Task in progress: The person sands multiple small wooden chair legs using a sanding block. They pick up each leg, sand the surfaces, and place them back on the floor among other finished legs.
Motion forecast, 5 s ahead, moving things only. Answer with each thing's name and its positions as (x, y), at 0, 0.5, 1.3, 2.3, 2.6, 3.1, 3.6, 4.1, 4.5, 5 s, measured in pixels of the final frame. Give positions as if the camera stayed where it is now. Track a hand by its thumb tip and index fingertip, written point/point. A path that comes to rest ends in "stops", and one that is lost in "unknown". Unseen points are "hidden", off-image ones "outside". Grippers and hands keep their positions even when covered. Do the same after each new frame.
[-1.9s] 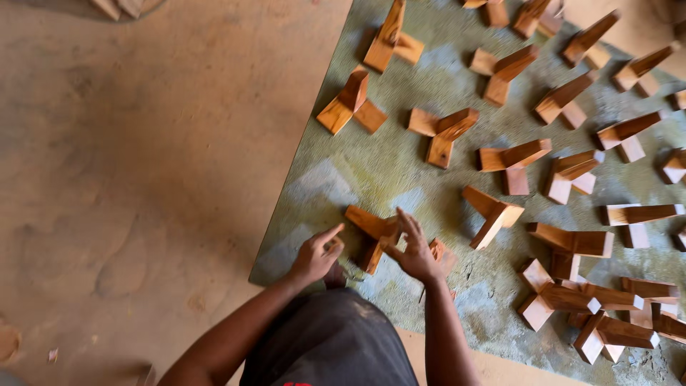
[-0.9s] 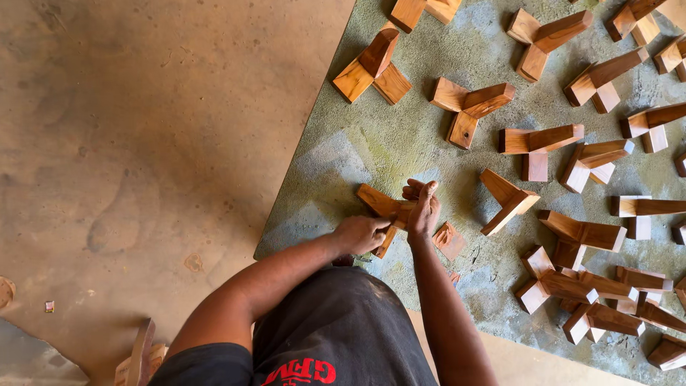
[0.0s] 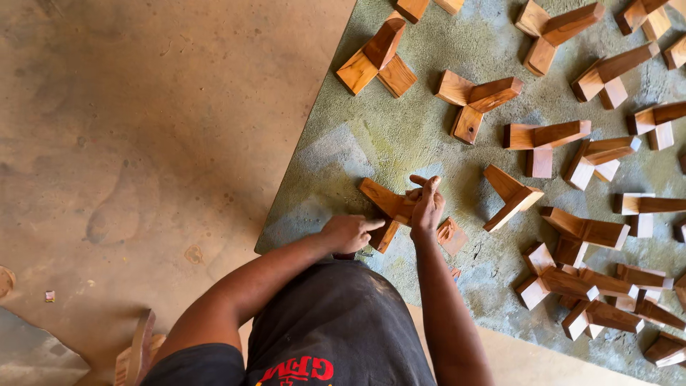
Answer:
three-armed wooden chair leg: (397, 208) (397, 217) (397, 217) (398, 219) (401, 222) (401, 215) stops
left hand: (369, 235)/(383, 220) (348, 241)/(361, 225) (364, 254)/(384, 267) (387, 242)/(388, 217) (393, 248)/(394, 216) (394, 245)/(392, 225) (390, 241)/(396, 206) (399, 236)/(403, 217) (391, 258)/(399, 229) (397, 263)/(403, 236)
right hand: (436, 177)/(412, 179) (398, 246)/(391, 236) (414, 255)/(398, 246) (416, 234)/(423, 233) (452, 215)/(436, 199) (446, 200)/(423, 186) (451, 198)/(428, 185) (453, 193)/(428, 182) (458, 191)/(431, 183) (461, 199)/(433, 189)

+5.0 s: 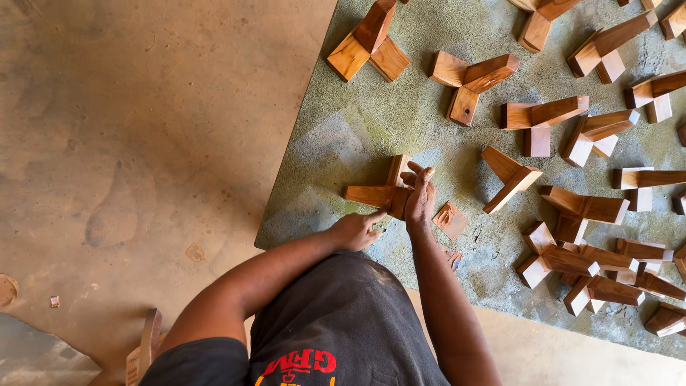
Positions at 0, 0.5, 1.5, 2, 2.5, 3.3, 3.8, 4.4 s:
three-armed wooden chair leg: (392, 196) (395, 197) (395, 201) (397, 209) stops
left hand: (381, 233)/(386, 210) (386, 232)/(388, 208) (378, 254)/(392, 233) (438, 289)/(441, 271) (509, 289)/(514, 263) (491, 312)/(474, 303) (428, 275)/(419, 254) (397, 276)/(402, 242)
right hand: (431, 171)/(410, 165) (437, 170)/(414, 166) (451, 182)/(428, 174) (510, 259)/(501, 238) (575, 350)/(557, 330) (577, 313)/(546, 293) (500, 240)/(465, 223) (456, 207)/(435, 196)

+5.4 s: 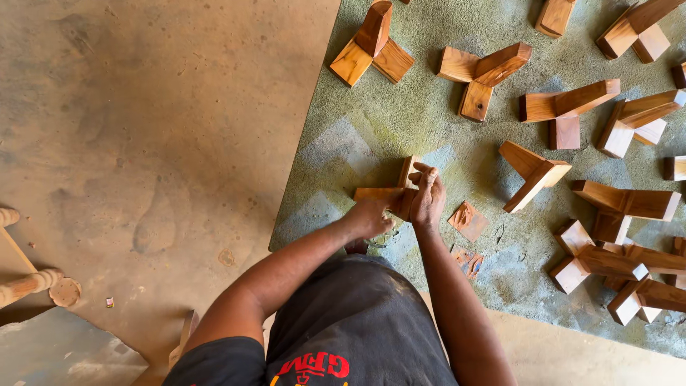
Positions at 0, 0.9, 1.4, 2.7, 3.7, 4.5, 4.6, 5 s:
left hand: (393, 222)/(400, 188) (372, 226)/(371, 209) (390, 236)/(396, 209) (401, 239)/(405, 207) (394, 236)/(402, 205) (386, 239)/(394, 215) (388, 239)/(399, 214) (382, 239)/(394, 214)
right hand: (432, 170)/(417, 167) (396, 221)/(424, 175) (436, 164)/(429, 162) (437, 160)/(428, 160) (444, 161)/(432, 162) (449, 158)/(436, 160) stops

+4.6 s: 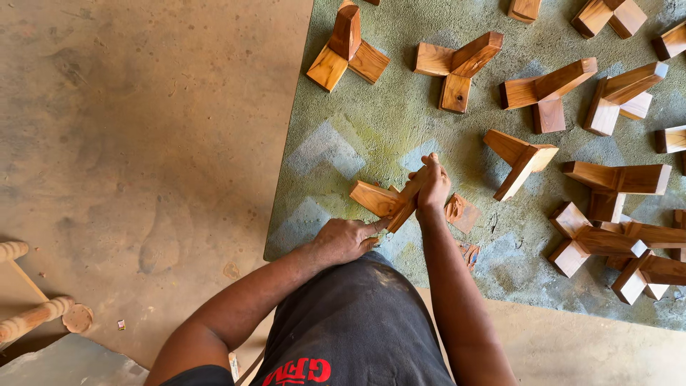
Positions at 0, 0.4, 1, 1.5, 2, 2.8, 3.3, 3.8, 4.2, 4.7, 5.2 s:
three-armed wooden chair leg: (399, 204) (398, 204) (396, 202) (393, 208) (394, 204) (400, 192) (405, 214) (396, 230) (393, 230) (393, 234) (389, 238)
left hand: (380, 245)/(389, 219) (374, 246)/(383, 220) (375, 235)/(384, 212) (375, 243)/(389, 228) (368, 250)/(376, 233) (329, 215)/(328, 195) (335, 216)/(334, 195) (346, 220)/(345, 197) (354, 223)/(356, 201) (392, 260)/(411, 241) (390, 268)/(406, 252)
right hand: (434, 156)/(423, 159) (436, 157)/(423, 161) (430, 155)/(418, 160) (431, 157)/(420, 161) (433, 157)/(421, 160) (396, 207)/(418, 181) (403, 247)/(420, 232) (391, 249)/(408, 227) (390, 244)/(410, 233) (395, 250)/(403, 239) (393, 251)/(403, 235)

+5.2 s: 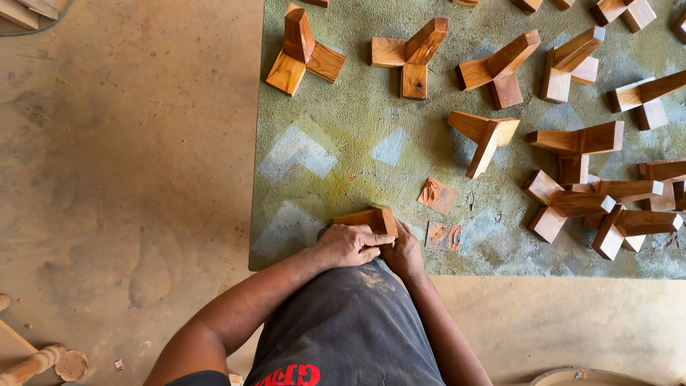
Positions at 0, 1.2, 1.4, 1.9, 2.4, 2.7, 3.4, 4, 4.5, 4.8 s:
three-armed wooden chair leg: (376, 222) (382, 195) (380, 193) (377, 205) (379, 207) (381, 208) (381, 208) (379, 209) (390, 208) (404, 209)
left hand: (380, 249)/(394, 232) (323, 201)/(317, 182) (321, 201)/(317, 182) (336, 202)/(332, 182) (360, 214)/(366, 191) (365, 213)/(376, 191) (361, 212)/(373, 195) (340, 219)/(353, 211) (335, 213)/(339, 194) (354, 223)/(359, 200)
right hand: (382, 234)/(389, 217) (387, 224)/(389, 202) (384, 227)/(384, 203) (380, 216)/(400, 210) (366, 222)/(399, 207) (368, 224)/(399, 208) (367, 224)/(393, 206) (378, 221)/(403, 212) (414, 204)/(392, 203) (425, 203)/(400, 197)

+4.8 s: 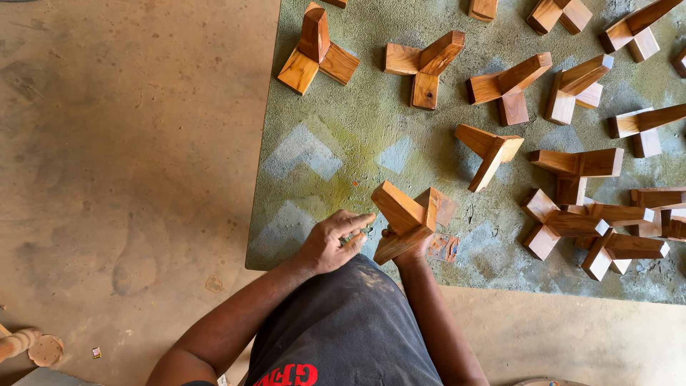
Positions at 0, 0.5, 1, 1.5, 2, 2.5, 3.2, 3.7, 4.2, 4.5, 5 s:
three-armed wooden chair leg: (409, 222) (412, 226) (415, 232) (401, 234) (375, 230) (353, 213) (338, 223) (339, 222) (333, 219) (338, 199) (338, 199)
left hand: (365, 236)/(372, 213) (385, 254)/(394, 224) (374, 249)/(383, 221) (363, 230)/(366, 204) (330, 201)/(335, 191) (317, 194)/(317, 181) (316, 205)/(315, 186) (315, 215)/(317, 195) (302, 222)/(303, 201) (314, 224)/(309, 200) (369, 245)/(361, 220)
right hand: (432, 218)/(407, 209) (434, 222)/(409, 206) (453, 227)/(437, 214) (448, 231)/(427, 218) (399, 226)/(389, 221) (337, 242)/(323, 228) (336, 250)/(351, 202) (332, 248)/(347, 205) (337, 248)/(354, 207) (367, 231)/(391, 195) (449, 243)/(475, 218)

